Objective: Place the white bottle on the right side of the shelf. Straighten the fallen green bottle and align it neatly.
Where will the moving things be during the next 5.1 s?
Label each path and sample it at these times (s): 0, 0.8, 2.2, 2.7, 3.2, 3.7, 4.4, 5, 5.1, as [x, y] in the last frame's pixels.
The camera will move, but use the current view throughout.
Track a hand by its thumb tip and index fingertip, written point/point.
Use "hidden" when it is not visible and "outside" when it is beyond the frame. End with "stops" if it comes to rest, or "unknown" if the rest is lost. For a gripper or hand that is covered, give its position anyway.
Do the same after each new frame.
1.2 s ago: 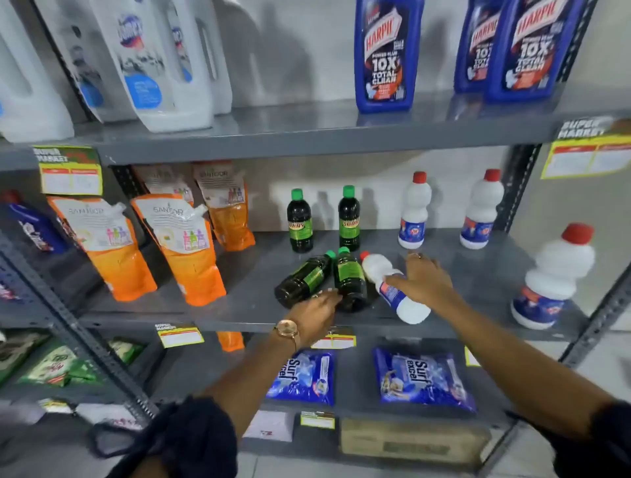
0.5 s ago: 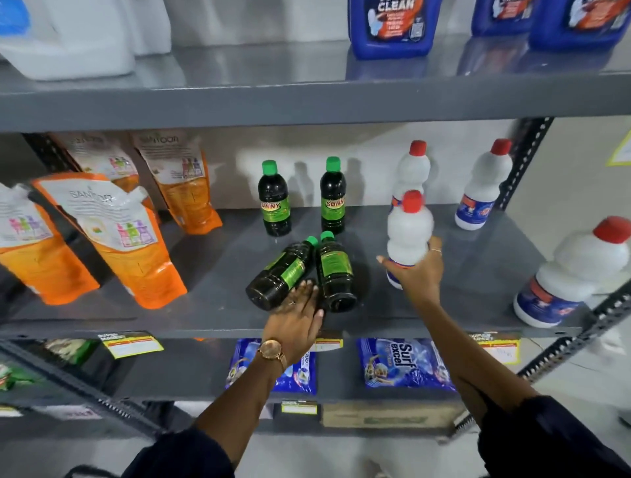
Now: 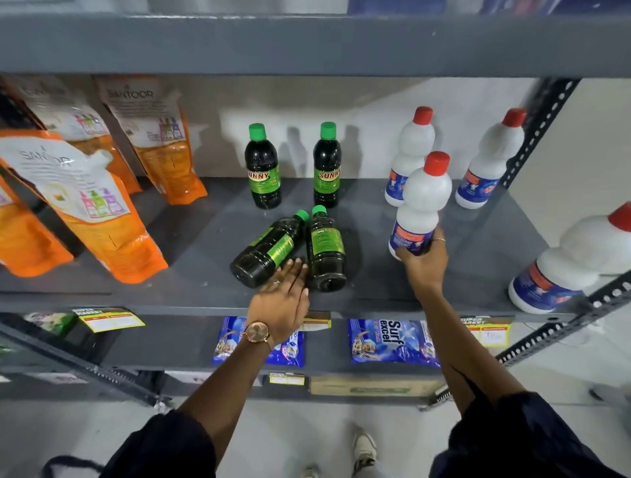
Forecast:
white bottle with red cap: [420, 208] [423, 207] [452, 260] stops
dark Sunny bottle with green cap: [326, 249] [326, 249] [326, 249] [325, 247] [335, 218] [336, 215] [333, 224] [346, 263] [346, 263]
left hand: [305, 289]/[302, 268] [302, 291]/[301, 269] [303, 302]/[304, 287] [209, 287]/[216, 272] [218, 278]/[219, 257] stops
right hand: [394, 249]/[424, 223] [396, 249]/[424, 227] [416, 333]/[425, 324] [300, 248]/[325, 250] [309, 232]/[347, 210] [306, 240]/[346, 222] [309, 256]/[336, 239] [314, 296]/[360, 274] [314, 298]/[365, 275]

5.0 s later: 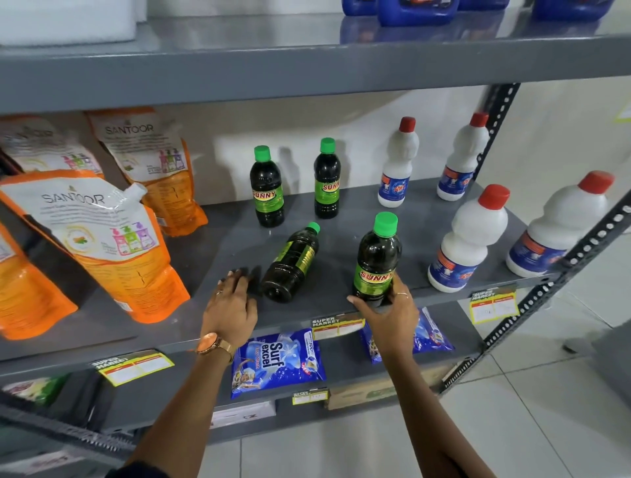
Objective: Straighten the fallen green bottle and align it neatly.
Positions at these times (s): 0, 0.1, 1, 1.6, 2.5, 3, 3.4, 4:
dark Sunny bottle with green cap: [292, 262] [292, 262] [291, 233] [282, 224] [278, 232] [287, 253] [293, 270] [285, 273]
left hand: [247, 300]/[244, 282] [248, 301]/[243, 282] [247, 291]/[251, 269] [249, 292]/[239, 262] [251, 291]/[240, 262] [250, 290]/[239, 262] [275, 320]/[256, 277] [300, 319]/[277, 290]
right hand: [349, 297]/[385, 270] [349, 299]/[389, 270] [272, 244]/[292, 245] [264, 257]/[291, 228] [255, 268]/[289, 236] [280, 298]/[293, 266] [292, 323]/[313, 286] [350, 307]/[373, 271]

